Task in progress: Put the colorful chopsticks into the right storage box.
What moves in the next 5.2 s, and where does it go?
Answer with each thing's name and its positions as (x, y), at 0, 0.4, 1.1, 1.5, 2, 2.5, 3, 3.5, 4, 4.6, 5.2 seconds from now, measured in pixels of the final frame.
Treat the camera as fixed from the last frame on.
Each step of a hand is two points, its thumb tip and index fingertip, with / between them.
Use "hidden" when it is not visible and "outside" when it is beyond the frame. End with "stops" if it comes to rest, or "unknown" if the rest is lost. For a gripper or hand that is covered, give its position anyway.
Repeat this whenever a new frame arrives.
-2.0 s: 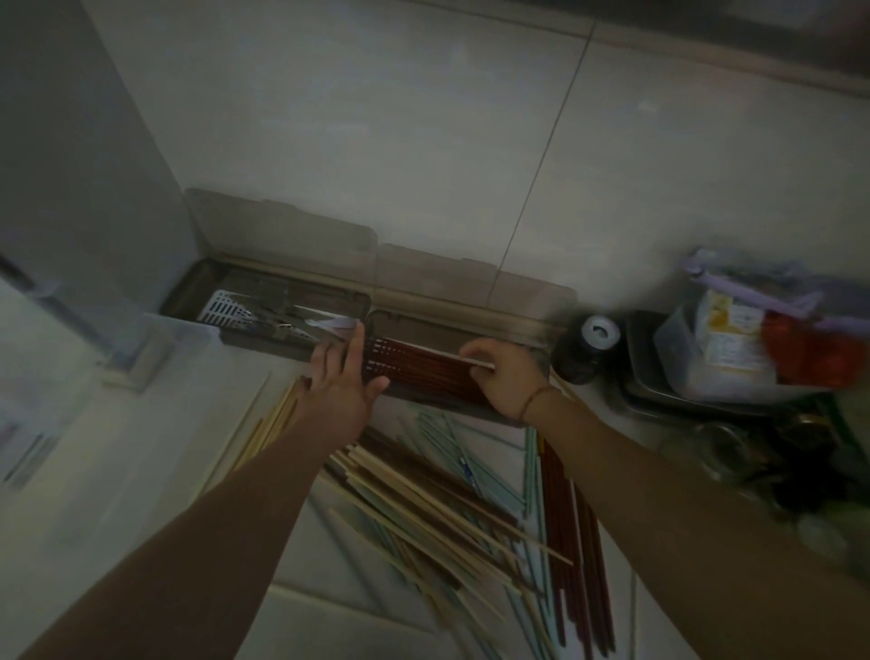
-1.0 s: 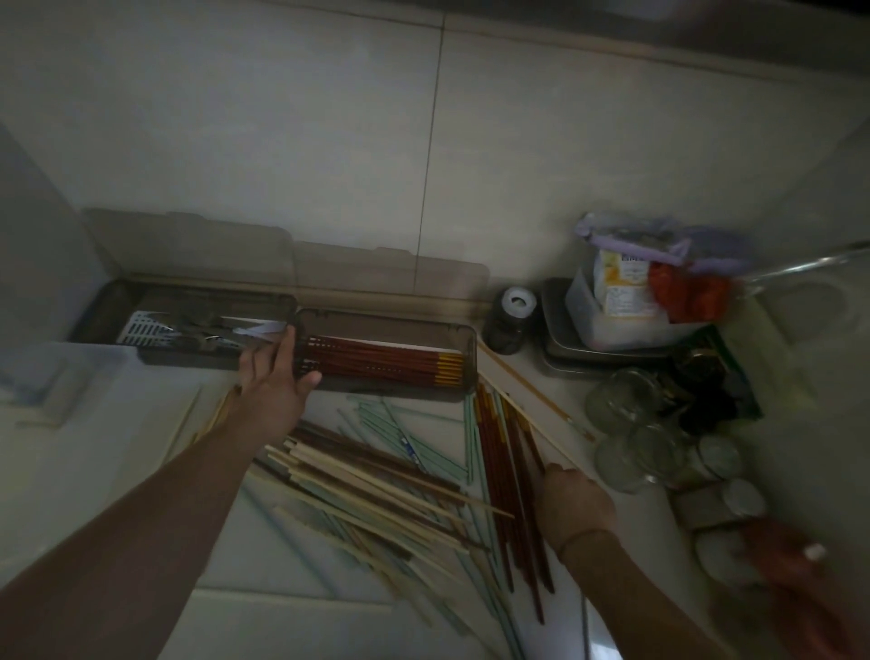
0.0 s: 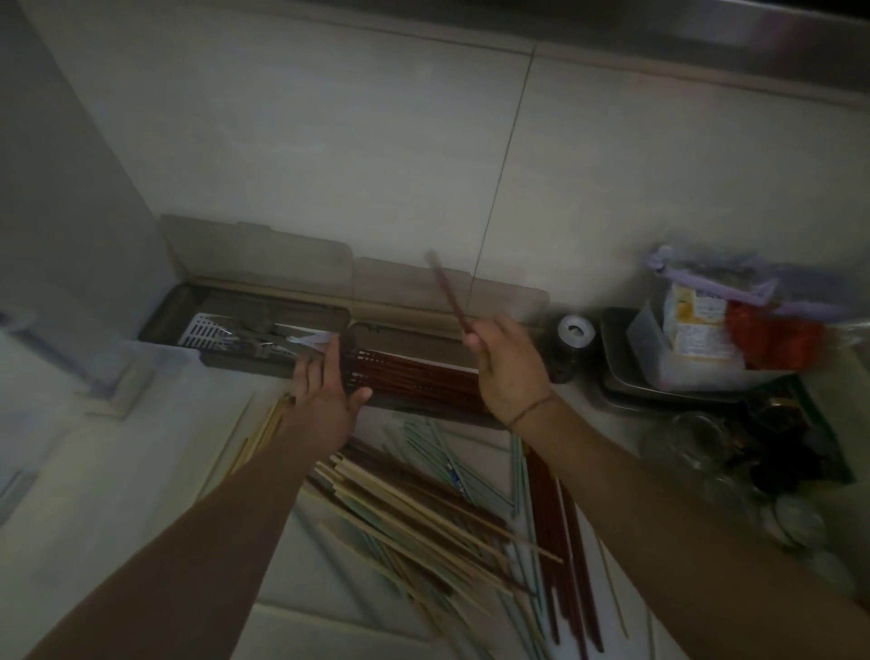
red chopstick with yellow end: (470, 333) (440, 377) hidden hidden hidden hidden hidden hidden hidden hidden hidden
red chopstick with yellow end: hidden hidden hidden (583, 522) (583, 483) (491, 374) (438, 374) hidden hidden hidden hidden
red chopstick with yellow end: hidden hidden hidden hidden hidden hidden hidden hidden (573, 535) (564, 556) (578, 535)
right hand: (471, 329)/(466, 340) (468, 391)/(445, 378) (571, 521)/(564, 523) (580, 516)/(583, 508) (583, 473)/(578, 487) (494, 367)/(488, 353) (474, 386)/(441, 378) (550, 495)/(551, 498) (567, 511)/(573, 516) (588, 492)/(588, 498) (574, 505)/(575, 516)

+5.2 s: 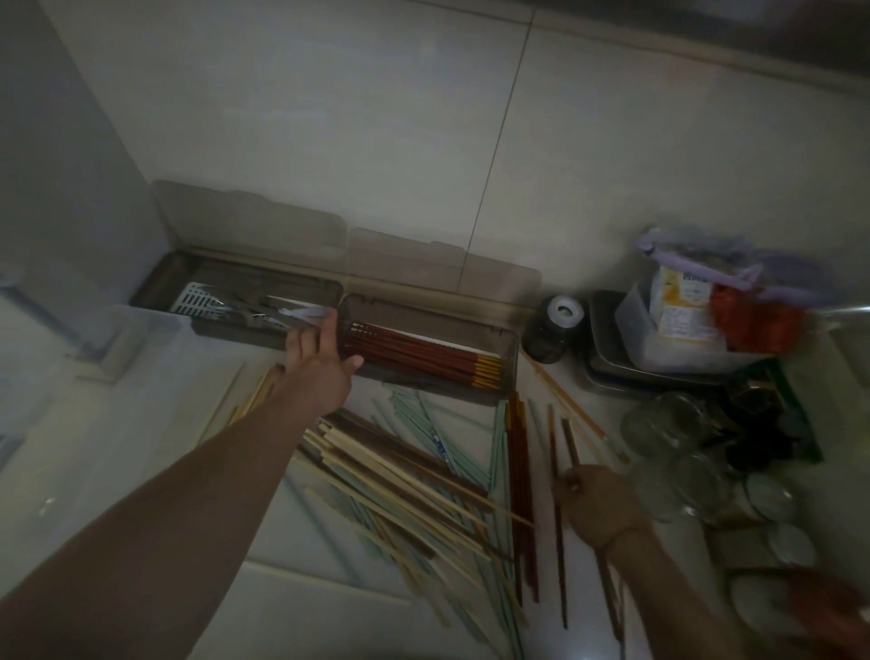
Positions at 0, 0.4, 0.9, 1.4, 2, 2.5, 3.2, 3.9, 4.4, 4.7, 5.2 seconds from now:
red chopstick with yellow end: (557, 506) (554, 354) (430, 345) hidden hidden hidden hidden hidden hidden hidden hidden
red chopstick with yellow end: hidden hidden hidden hidden (527, 494) (538, 490) (575, 361) (426, 343) hidden hidden hidden
red chopstick with yellow end: hidden hidden hidden hidden hidden hidden hidden hidden hidden (521, 485) (543, 491)
right hand: (554, 477)/(555, 489) (549, 351)/(511, 360) (466, 336)/(448, 341) (487, 357)/(466, 355) (546, 495)/(537, 496) (533, 477)/(541, 482) (577, 362)/(562, 375) (456, 349)/(435, 350) (479, 341)/(469, 337) (528, 463)/(523, 464) (539, 463)/(541, 472)

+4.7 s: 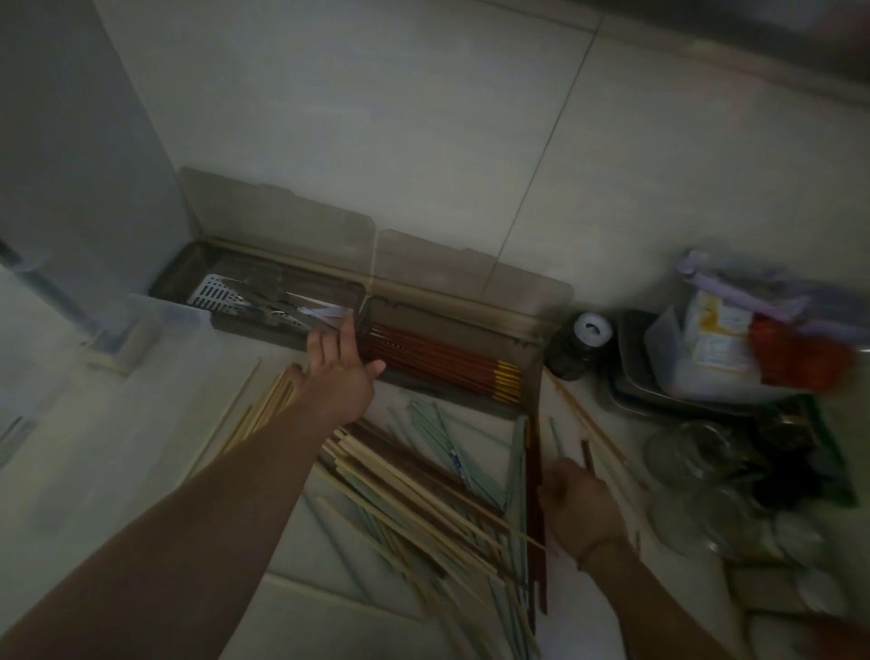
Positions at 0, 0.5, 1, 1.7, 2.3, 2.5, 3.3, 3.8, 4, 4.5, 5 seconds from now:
red chopstick with yellow end: (538, 506) (562, 515) (528, 385) (448, 357) hidden hidden hidden hidden hidden hidden hidden
red chopstick with yellow end: hidden hidden hidden hidden (539, 494) (553, 506) (622, 424) (477, 331) (451, 326) hidden hidden
right hand: (547, 484)/(541, 485) (559, 485)/(560, 495) (522, 381)/(527, 377) (484, 357)/(464, 356) (545, 517)/(536, 507) (543, 510)/(546, 495) (646, 405)/(594, 428) (504, 358)/(484, 341) (471, 345)/(443, 338) (539, 369)/(532, 363) (535, 495)/(552, 511)

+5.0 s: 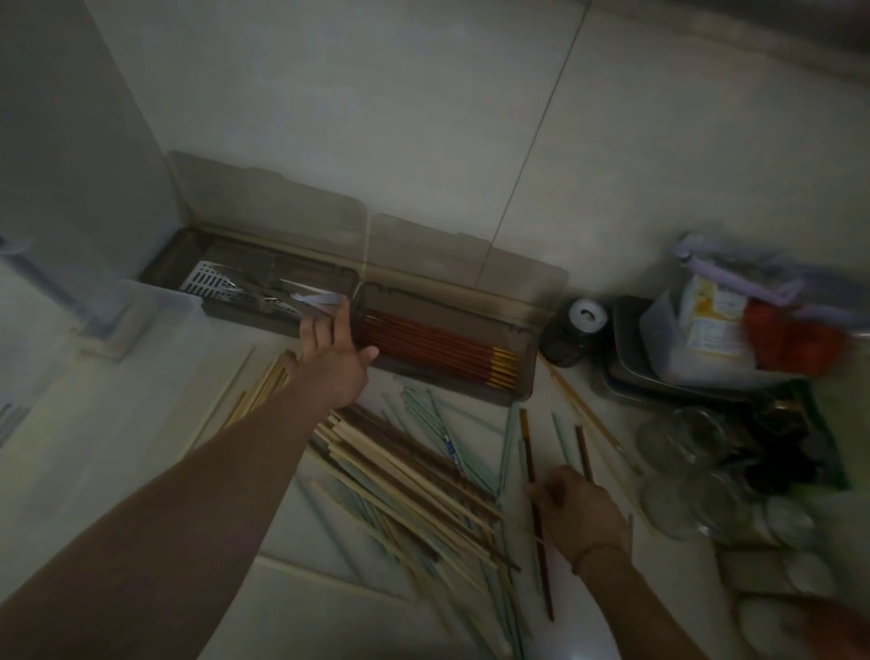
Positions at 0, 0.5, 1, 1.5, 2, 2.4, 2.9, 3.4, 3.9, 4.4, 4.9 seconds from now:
red chopstick with yellow end: (536, 506) (549, 509) (538, 425) (440, 337) hidden hidden hidden hidden hidden hidden hidden
mint green chopstick: (567, 459) (567, 459) (567, 459) (567, 459) (567, 459) (579, 466) (492, 323) (431, 333) (446, 338) (446, 338) hidden
mint green chopstick: hidden (531, 511) (531, 511) (531, 511) (531, 511) (531, 511) (531, 504) (532, 498) (532, 491) (557, 466) (487, 326)
right hand: (528, 481)/(544, 496) (552, 474)/(550, 485) (547, 414)/(543, 414) (461, 352)/(443, 337) (573, 495)/(587, 492) (591, 482)/(588, 483) (493, 319)/(497, 308) (465, 336)/(454, 317) (525, 507)/(533, 491) (557, 461)/(553, 457) (481, 327)/(485, 318)

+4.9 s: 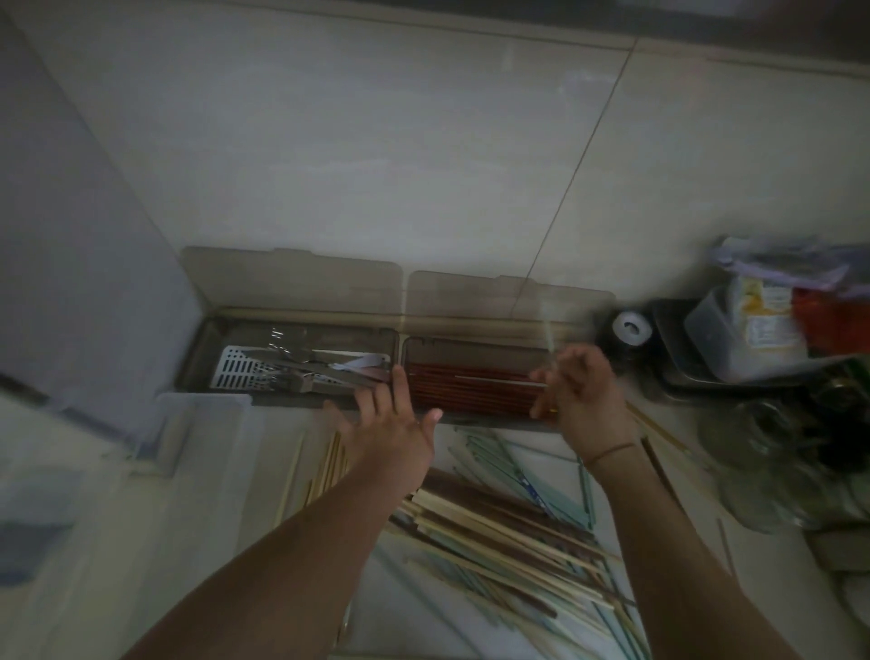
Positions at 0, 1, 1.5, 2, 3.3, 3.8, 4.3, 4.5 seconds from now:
mint green chopstick: (586, 481) (587, 481) (619, 477) (652, 426) hidden hidden hidden hidden
mint green chopstick: hidden (583, 481) (613, 488) (612, 490) (611, 483) (652, 455) (539, 392) (516, 399)
right hand: (548, 370)/(554, 362) (592, 473)/(591, 481) (612, 495)/(622, 514) (637, 451)/(630, 458) (604, 461)/(610, 468) (655, 447)/(648, 452) (548, 371)/(545, 360) (513, 360)/(492, 366)

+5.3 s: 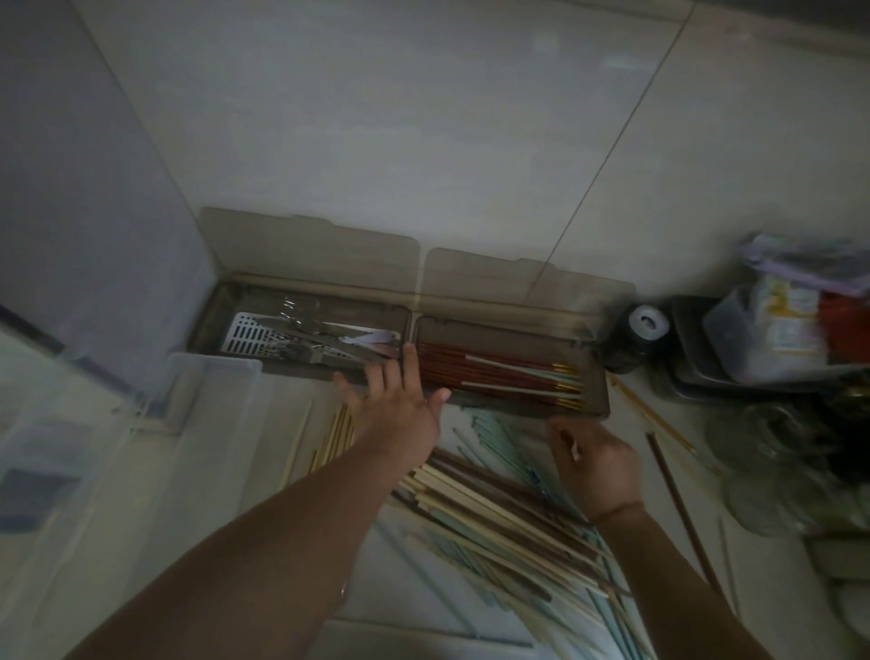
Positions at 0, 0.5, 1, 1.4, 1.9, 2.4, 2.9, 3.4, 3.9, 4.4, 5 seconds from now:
mint green chopstick: hidden (562, 440) (624, 421) (612, 334) (510, 369) (514, 381) (514, 381) hidden hidden hidden hidden
mint green chopstick: hidden (541, 462) (541, 462) (541, 462) (541, 462) (541, 462) (541, 468) (547, 392) (516, 372) stops
left hand: (441, 379)/(405, 337) (442, 379)/(406, 338) (442, 379)/(405, 337) (442, 380)/(405, 336) (442, 380)/(405, 336) (442, 380)/(406, 338) (441, 379)/(405, 338) (442, 379)/(405, 338) (441, 379)/(405, 337) (437, 386)/(396, 342) (524, 564)/(523, 506)
right hand: (554, 428)/(549, 425) (563, 465)/(568, 461) (649, 421)/(647, 424) (608, 343)/(621, 329) (511, 373)/(504, 367) (548, 422)/(545, 425) (542, 456)/(539, 457) (568, 395)/(557, 377) (530, 373)/(534, 368) (554, 470)/(551, 466) (561, 477)/(555, 467)

